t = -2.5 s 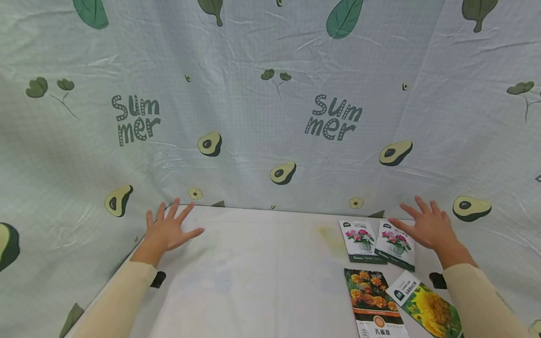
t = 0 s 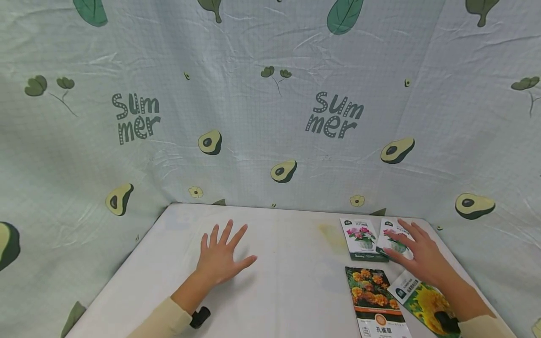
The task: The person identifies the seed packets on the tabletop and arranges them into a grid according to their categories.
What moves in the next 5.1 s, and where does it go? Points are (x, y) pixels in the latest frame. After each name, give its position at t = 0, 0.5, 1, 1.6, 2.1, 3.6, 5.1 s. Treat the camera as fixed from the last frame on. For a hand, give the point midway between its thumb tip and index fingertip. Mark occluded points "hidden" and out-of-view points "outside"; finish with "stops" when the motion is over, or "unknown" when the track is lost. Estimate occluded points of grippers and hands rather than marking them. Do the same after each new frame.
left hand: (247, 241) (260, 250) (273, 259) (291, 267) (305, 277) (346, 295) (379, 303)
right hand: (382, 242) (386, 251) (386, 260) (390, 274) (393, 283) (399, 303) (398, 299)

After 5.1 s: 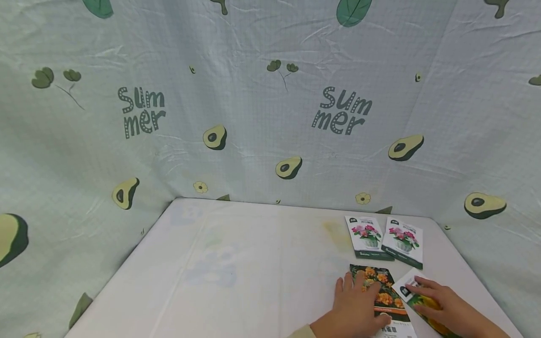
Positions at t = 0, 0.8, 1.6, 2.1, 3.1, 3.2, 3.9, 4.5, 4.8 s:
orange marigold seed packet: (380, 300) (380, 300) (379, 300) (370, 300) (363, 299) (362, 298) (359, 299) (352, 299) (346, 300)
left hand: (384, 302) (394, 301) (395, 304) (388, 304) (380, 305) (380, 305) (378, 305) (372, 307) (367, 308)

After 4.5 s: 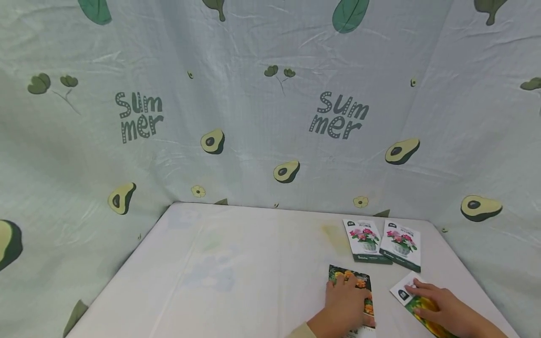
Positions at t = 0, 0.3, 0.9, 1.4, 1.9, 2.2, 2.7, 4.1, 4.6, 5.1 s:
orange marigold seed packet: (351, 303) (345, 304) (330, 304) (321, 305) (313, 305) (307, 303) (297, 302) (279, 300) (276, 301) (272, 301)
left hand: (371, 311) (366, 312) (353, 313) (345, 314) (336, 312) (330, 310) (318, 307) (299, 303) (295, 302) (292, 302)

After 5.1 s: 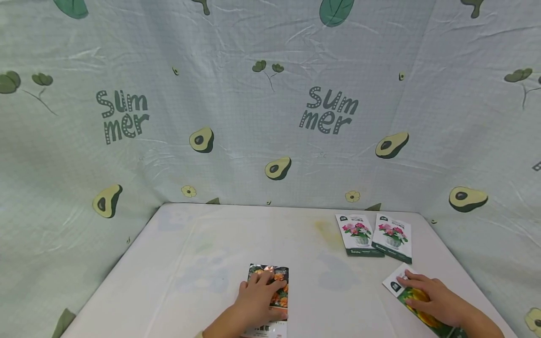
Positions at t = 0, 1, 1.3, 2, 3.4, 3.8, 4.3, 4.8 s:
yellow sunflower seed packet: (423, 300) (423, 300) (424, 301) (424, 301) (414, 302) (411, 302) stops
right hand: (394, 291) (394, 291) (395, 293) (395, 293) (386, 293) (384, 293) (383, 294) (380, 294)

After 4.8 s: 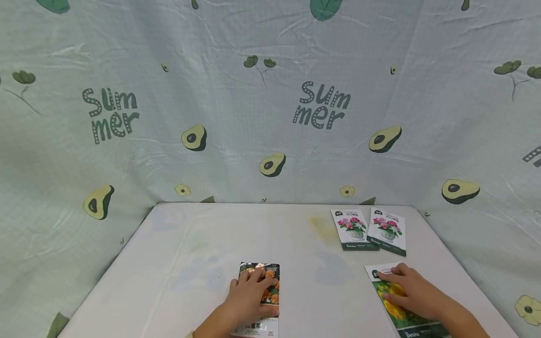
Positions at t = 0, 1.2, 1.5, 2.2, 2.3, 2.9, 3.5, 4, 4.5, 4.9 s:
yellow sunflower seed packet: (402, 298) (402, 299) (402, 298) (393, 298) (392, 298) (383, 298) (379, 297) (374, 298) (366, 297) (360, 297)
right hand: (375, 287) (374, 290) (372, 289) (364, 288) (363, 288) (356, 289) (352, 288) (347, 288) (340, 287) (335, 288)

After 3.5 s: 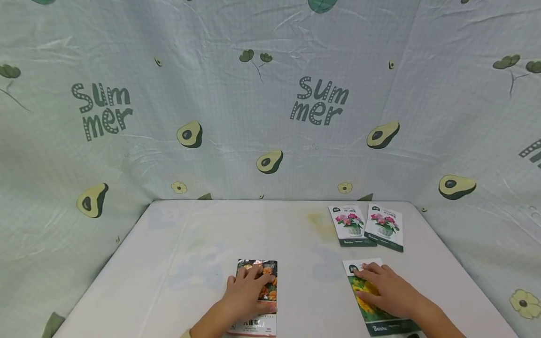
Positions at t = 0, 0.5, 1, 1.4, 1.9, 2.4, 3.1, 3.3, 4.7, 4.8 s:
yellow sunflower seed packet: (377, 294) (372, 294) (364, 294) (358, 294) (354, 294) (349, 294) (342, 294) (340, 294) (325, 293) (324, 293)
right hand: (350, 285) (345, 285) (338, 284) (333, 285) (329, 285) (325, 285) (319, 286) (317, 285) (301, 285) (301, 285)

